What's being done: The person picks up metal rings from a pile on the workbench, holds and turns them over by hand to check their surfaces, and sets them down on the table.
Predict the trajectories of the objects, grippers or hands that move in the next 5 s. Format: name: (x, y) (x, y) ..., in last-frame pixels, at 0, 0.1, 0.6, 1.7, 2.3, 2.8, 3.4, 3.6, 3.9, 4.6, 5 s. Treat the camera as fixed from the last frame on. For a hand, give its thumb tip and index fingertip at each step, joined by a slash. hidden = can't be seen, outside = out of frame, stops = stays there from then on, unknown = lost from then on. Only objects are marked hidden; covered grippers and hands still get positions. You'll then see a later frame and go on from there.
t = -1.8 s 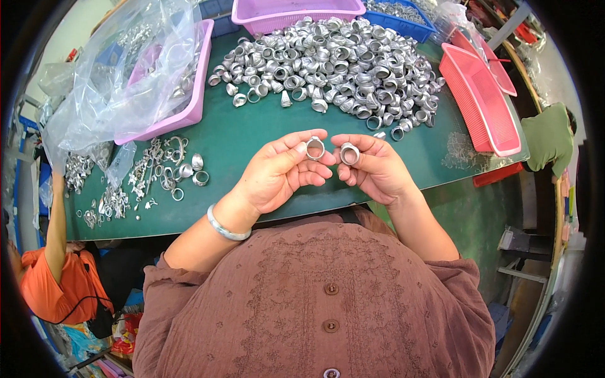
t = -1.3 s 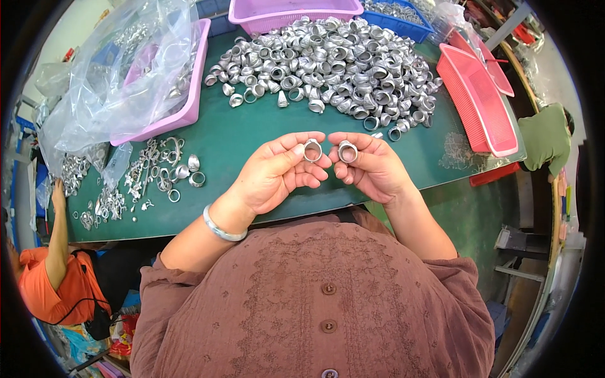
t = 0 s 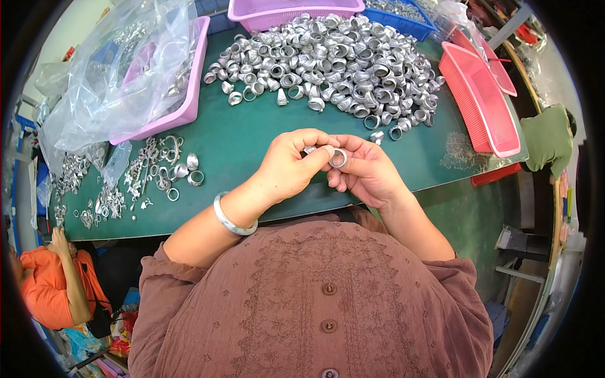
silver metal ring: (310, 150) (310, 150) (308, 149) (308, 145) (308, 144) (309, 141) (315, 151) (315, 154) (314, 157) (292, 145) (103, 57)
silver metal ring: (337, 158) (337, 158) (335, 157) (354, 142) (346, 141) (343, 142) (337, 149) (335, 149) (333, 149) (310, 138) (107, 50)
left hand: (332, 149)/(339, 149) (334, 149)/(339, 150) (333, 148)/(337, 152) (299, 136)/(319, 129) (296, 134)/(319, 130) (312, 142)/(312, 120) (320, 165)/(318, 109) (321, 167)/(317, 108) (321, 169)/(321, 113) (303, 147)/(303, 127) (119, 43)/(108, 39)

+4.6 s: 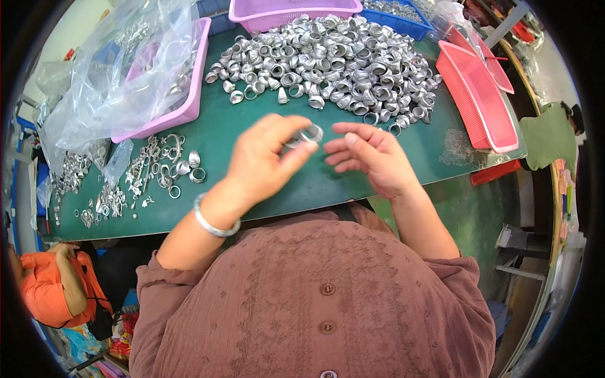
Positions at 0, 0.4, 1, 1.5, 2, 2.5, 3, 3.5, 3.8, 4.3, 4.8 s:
silver metal ring: (294, 141) (108, 54) hidden hidden hidden hidden hidden hidden hidden hidden hidden
silver metal ring: (312, 134) (112, 48) hidden hidden hidden hidden hidden hidden hidden hidden hidden
silver metal signet ring: (377, 134) (377, 134) (349, 149) (338, 133) (320, 133) (321, 132) (318, 132) (319, 135) (319, 135) (312, 133) (316, 144)
silver metal signet ring: hidden hidden (375, 135) (372, 134) (341, 136) (342, 137) (348, 139) (352, 139) (352, 140) (346, 143) (341, 146)
left hand: (305, 143)/(305, 123) (124, 41)/(112, 37) (349, 158)/(344, 132) (336, 134)/(343, 131) (313, 134)/(325, 127) (314, 133)/(326, 126) (311, 132)/(324, 124) (312, 136)/(326, 126) (313, 137)/(328, 127) (319, 147)/(321, 111) (316, 157)/(321, 109)
right hand: (348, 137)/(334, 131) (382, 131)/(376, 120) (382, 144)/(384, 125) (370, 138)/(368, 127) (356, 129)/(345, 136) (354, 133)/(345, 133) (360, 136)/(347, 131) (365, 137)/(351, 129) (365, 138)/(352, 129) (355, 150)/(351, 123) (344, 157)/(346, 123)

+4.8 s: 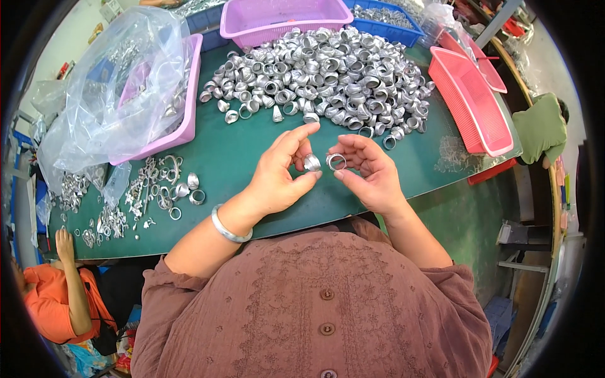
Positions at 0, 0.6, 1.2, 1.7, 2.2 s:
silver metal signet ring: (311, 163) (313, 165) (316, 155) (313, 181) hidden
left hand: (312, 174)/(315, 127) (314, 174)/(316, 153) (314, 163)/(323, 137) (319, 158)/(331, 156) (104, 63)/(95, 46)
right hand: (339, 172)/(340, 139) (337, 176)/(338, 142) (336, 172)/(341, 139) (328, 176)/(326, 145) (392, 170)/(398, 157)

